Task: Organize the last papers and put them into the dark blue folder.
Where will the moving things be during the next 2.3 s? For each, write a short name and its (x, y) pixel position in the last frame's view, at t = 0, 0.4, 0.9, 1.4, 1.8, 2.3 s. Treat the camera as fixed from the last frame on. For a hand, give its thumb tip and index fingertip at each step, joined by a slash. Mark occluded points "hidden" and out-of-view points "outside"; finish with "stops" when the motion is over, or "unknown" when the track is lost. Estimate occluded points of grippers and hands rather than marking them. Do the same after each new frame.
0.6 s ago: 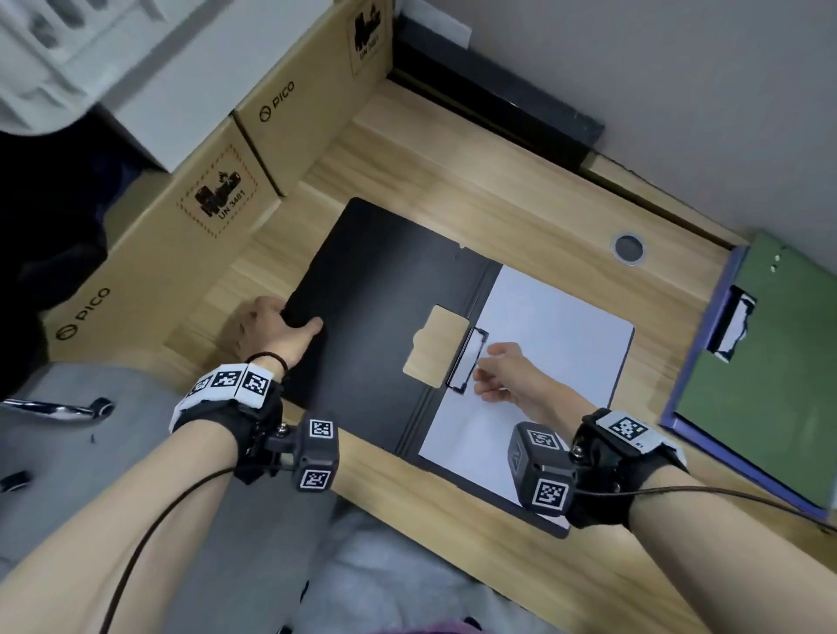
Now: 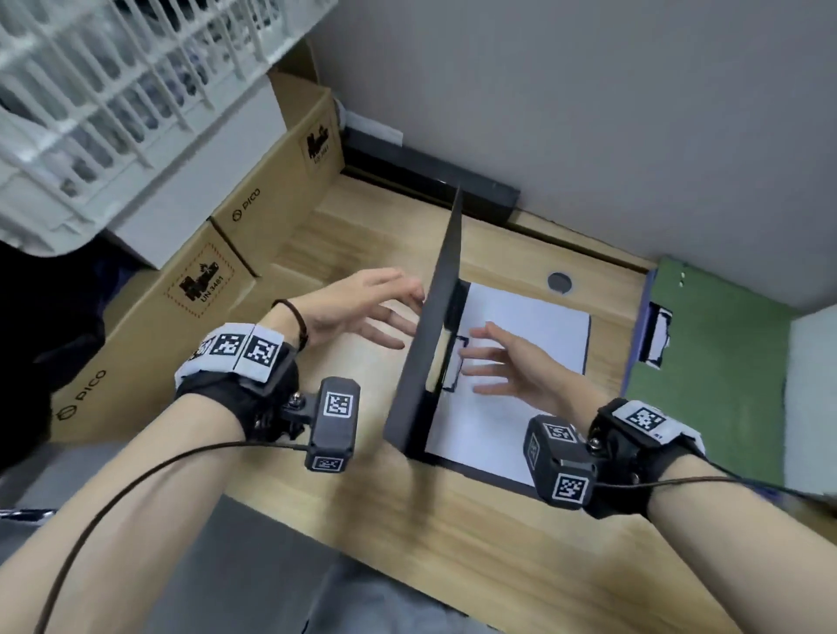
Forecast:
dark blue clipboard folder with papers: (484, 366) (520, 390) (519, 401) (599, 309) (722, 389) (739, 381)
left hand: (429, 287)/(424, 306) (465, 344)/(464, 332) (455, 406)/(449, 408) (525, 302)/(527, 308) (641, 368)/(654, 356) (538, 371)/(547, 364)
right hand: (485, 324)/(468, 336) (613, 399)/(597, 400) (578, 447)/(561, 444) (655, 395)/(644, 393) (674, 442)/(666, 425) (690, 448)/(689, 441)

